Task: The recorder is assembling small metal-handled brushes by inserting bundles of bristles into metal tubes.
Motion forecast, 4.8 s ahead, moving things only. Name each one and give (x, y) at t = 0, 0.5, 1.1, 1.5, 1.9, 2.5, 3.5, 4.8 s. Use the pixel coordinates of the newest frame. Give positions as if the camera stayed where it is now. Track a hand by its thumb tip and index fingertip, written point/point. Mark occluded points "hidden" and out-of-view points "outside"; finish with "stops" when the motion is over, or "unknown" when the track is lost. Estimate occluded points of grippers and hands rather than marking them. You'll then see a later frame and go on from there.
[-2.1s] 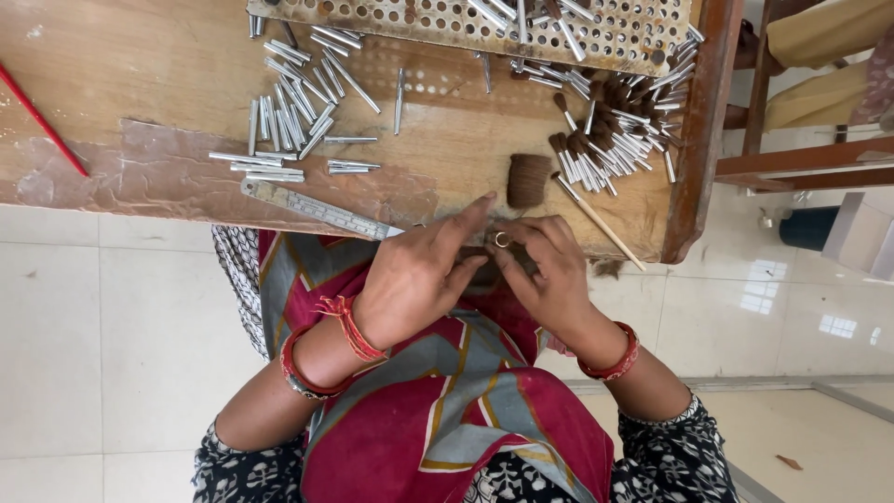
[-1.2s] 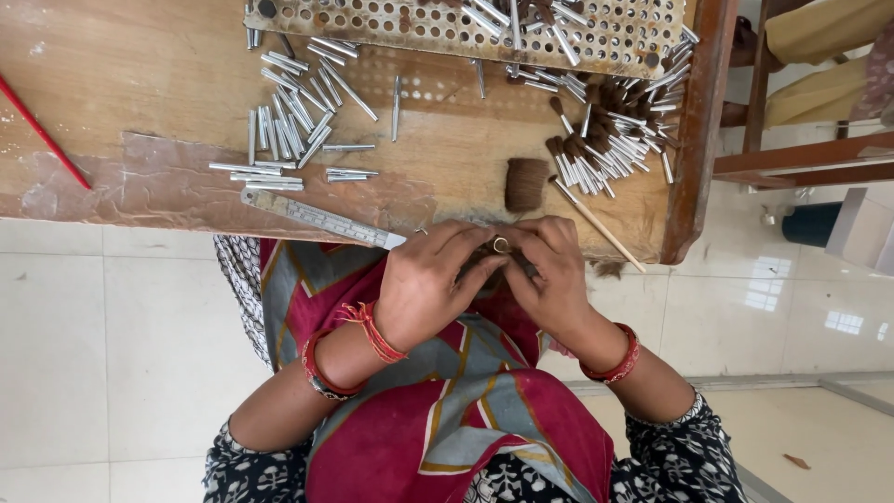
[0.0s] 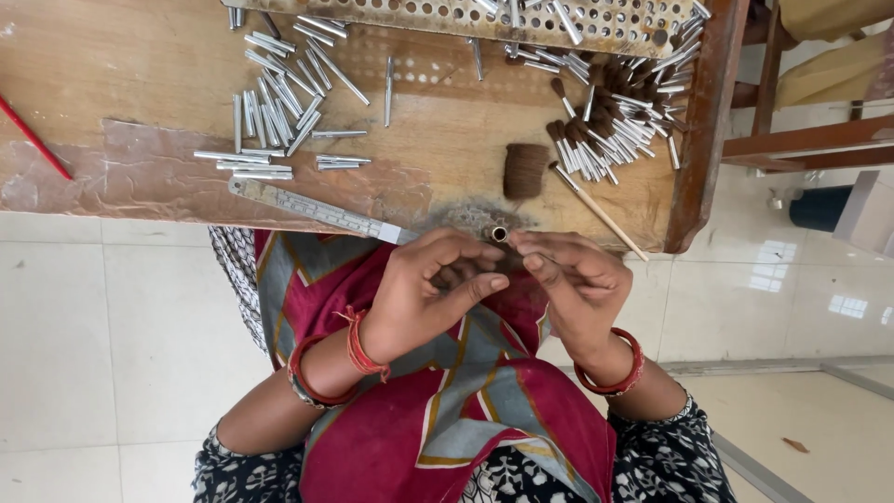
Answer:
small tuft of brown bristles: (513, 246) (505, 286) (498, 288) (494, 295) (491, 288) (508, 285) (504, 279) (516, 276)
left hand: (497, 282)/(490, 254) (494, 286)/(504, 289) (492, 291)/(491, 291) (483, 297)/(486, 299) (329, 170)/(320, 171) (481, 272)/(483, 262) (478, 267)/(477, 257) (475, 271)/(472, 260)
right hand: (532, 259)/(527, 250) (520, 289)/(518, 278) (510, 304)/(504, 274) (512, 298)/(502, 284) (514, 286)/(507, 272) (525, 291)/(525, 281) (515, 282)/(513, 260) (513, 294)/(524, 262)

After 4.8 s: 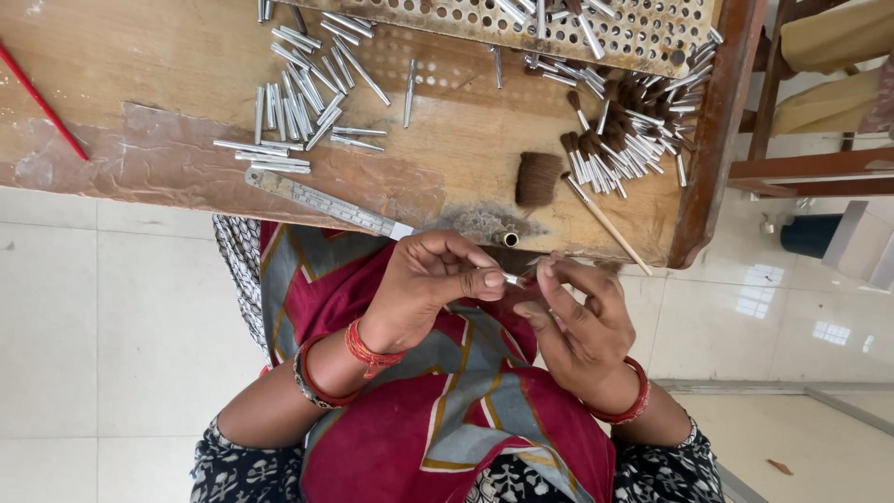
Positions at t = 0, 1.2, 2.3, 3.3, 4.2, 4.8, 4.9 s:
thin wooden-handled brush: (608, 225) (559, 274) (608, 224) (619, 228) stops
silver metal tube: (504, 277) (483, 227) (507, 253) (517, 270) (450, 258) (439, 256) (443, 259)
small tuft of brown bristles: (528, 282) hidden hidden hidden (436, 248) stops
left hand: (487, 275)/(484, 264) (479, 231)/(481, 223) (502, 269)/(502, 251) (513, 288)/(514, 272) (371, 255)/(386, 223) (377, 263)/(397, 227) (383, 262)/(401, 230)
right hand: (523, 300)/(539, 269) (565, 280)/(568, 267) (586, 234)/(591, 218) (529, 272)/(534, 265) (463, 271)/(451, 251) stops

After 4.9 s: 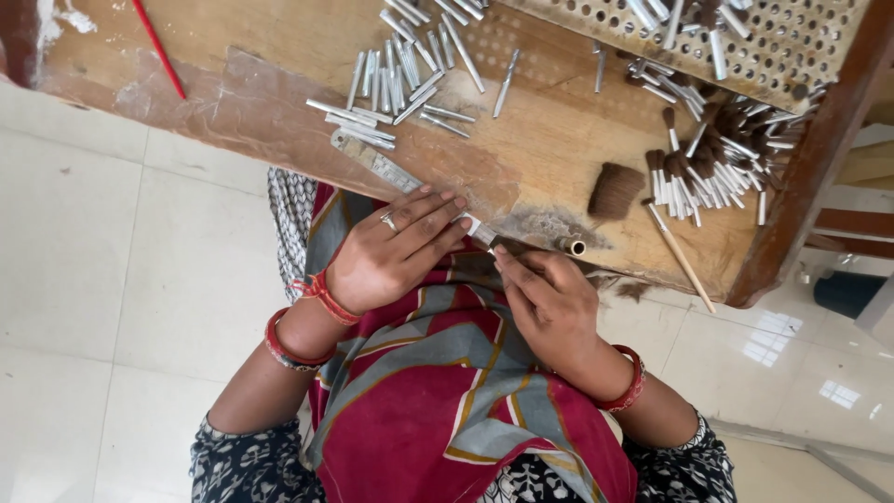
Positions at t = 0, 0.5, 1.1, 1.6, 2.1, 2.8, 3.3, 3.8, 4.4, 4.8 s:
small tuft of brown bristles: hidden hidden hidden (595, 240) (586, 251) (575, 267) (565, 290) (576, 284) (577, 250) (581, 253)
left hand: (440, 248)/(466, 219) (595, 203)/(600, 176) (594, 214)/(603, 194) (588, 221)/(621, 175) (588, 214)/(623, 164) (536, 254)/(533, 237) (562, 286)/(558, 285) (546, 278)/(545, 279) (562, 261)/(580, 238) (560, 261)/(590, 217)
right hand: (507, 273)/(501, 249) (686, 222)/(698, 200) (621, 269)/(601, 239) (598, 256)/(601, 244) (594, 267)/(597, 259) (587, 272)/(590, 260) (563, 300)/(578, 278) (585, 289)/(593, 280) (587, 264)/(591, 249) (577, 277)/(604, 244)

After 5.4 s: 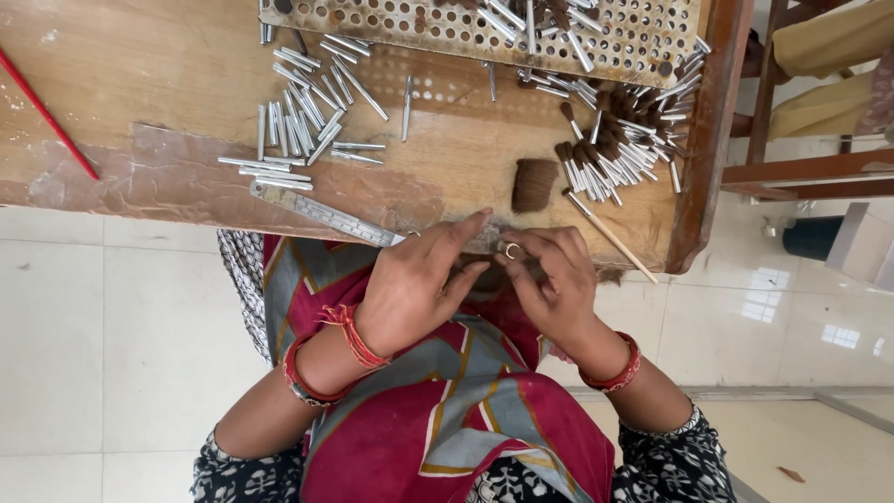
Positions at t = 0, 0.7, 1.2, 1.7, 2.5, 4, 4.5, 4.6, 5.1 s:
silver metal tube: hidden hidden hidden hidden hidden hidden (479, 250) (491, 273) (510, 289)
small tuft of brown bristles: (513, 250) (509, 251) (507, 246) (507, 250) (509, 287) (503, 293) (506, 279) (511, 282) (521, 292)
left hand: (480, 264)/(487, 204) (501, 265)/(492, 241) (492, 263)/(493, 237) (500, 271)/(491, 244) (497, 290)/(504, 292) (338, 113)/(331, 113) (474, 255)/(472, 242) (479, 268)/(487, 262) (494, 273)/(494, 270)
right hand: (506, 257)/(508, 235) (509, 261)/(506, 234) (506, 265)/(508, 227) (520, 254)/(519, 240) (527, 291)/(522, 278) (522, 290)/(521, 274) (526, 284)/(526, 273) (528, 289)/(530, 278) (526, 297)/(531, 284)

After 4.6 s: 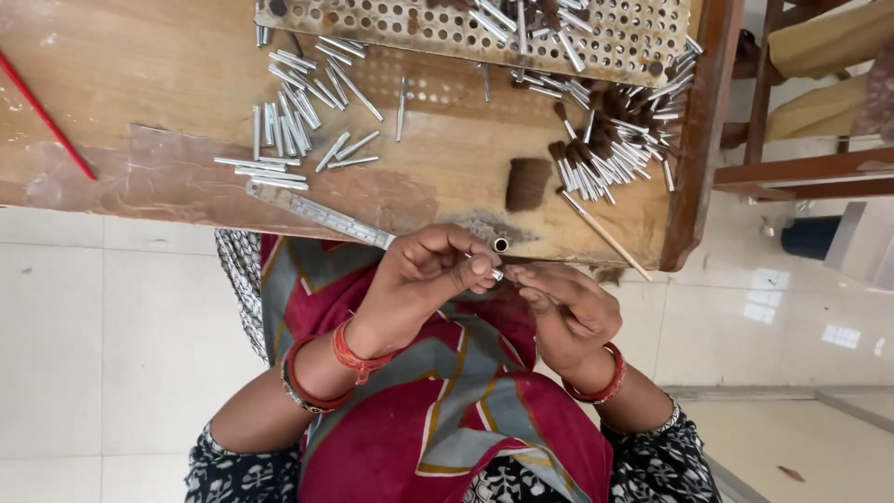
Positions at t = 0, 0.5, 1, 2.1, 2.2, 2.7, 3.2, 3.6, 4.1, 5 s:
thin wooden-handled brush: (606, 235) (606, 235) (606, 235) (606, 235) (606, 235) (606, 235) (606, 235) (606, 235) (551, 277) (598, 226)
silver metal tube: (489, 270) (507, 286) (494, 275) (496, 275) (496, 274) (501, 280) (501, 273) (489, 258) (481, 237) (496, 243)
small tuft of brown bristles: (508, 279) (518, 289) (512, 286) (523, 290) (521, 289) (519, 286) (519, 275) hidden hidden hidden
left hand: (477, 264)/(485, 259) (492, 270)/(491, 267) (482, 267)/(480, 257) (483, 274)/(480, 261) (482, 272)/(479, 257) (485, 276)/(484, 266) (485, 273)/(480, 263) (487, 262)/(491, 243) (477, 238)/(483, 223) (492, 258)/(494, 239)
right hand: (525, 286)/(527, 275) (523, 294)/(528, 281) (510, 286)/(514, 269) (513, 306)/(532, 248) (521, 306)/(529, 264) (521, 295)/(522, 271) (505, 298)/(519, 262) (552, 260)/(565, 236) (545, 284)/(547, 269) (588, 229)/(592, 213)

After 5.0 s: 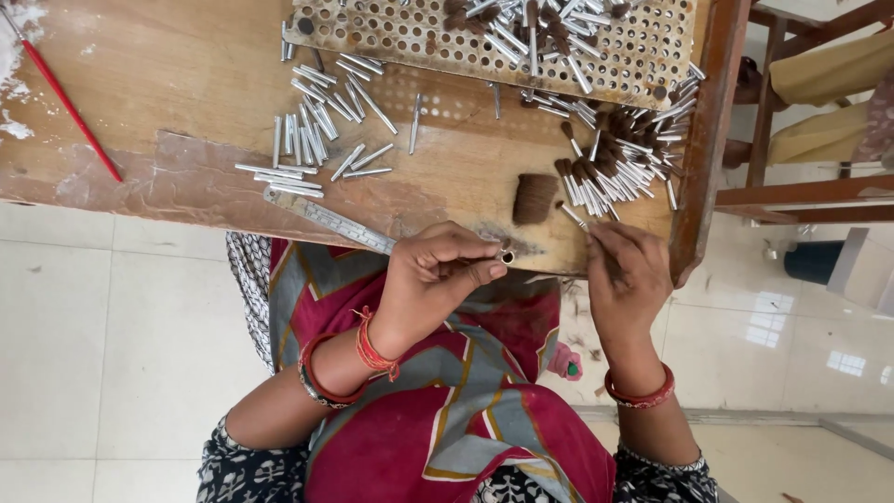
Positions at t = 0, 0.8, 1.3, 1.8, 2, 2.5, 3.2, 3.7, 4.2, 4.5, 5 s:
silver metal tube: (500, 256) (515, 280) (505, 287) (460, 279) (447, 274) (441, 272) hidden hidden hidden hidden hidden
left hand: (496, 270)/(497, 251) (512, 300)/(514, 282) (495, 304)/(483, 270) (402, 276)/(399, 252) (382, 276)/(392, 247) (388, 279)/(398, 249) (535, 204)/(547, 174) (531, 221)/(538, 201) (528, 236)/(544, 190) (527, 227)/(544, 179) (499, 225)/(497, 180)
right hand: (590, 243)/(594, 228) (527, 285)/(530, 277) (510, 296)/(510, 283) (470, 289)/(465, 272) (460, 286)/(449, 269) (453, 285)/(443, 268) (586, 256)/(565, 229) (563, 270)/(541, 250) (543, 263)/(543, 251) (539, 273)/(538, 263) (541, 274)/(530, 254)

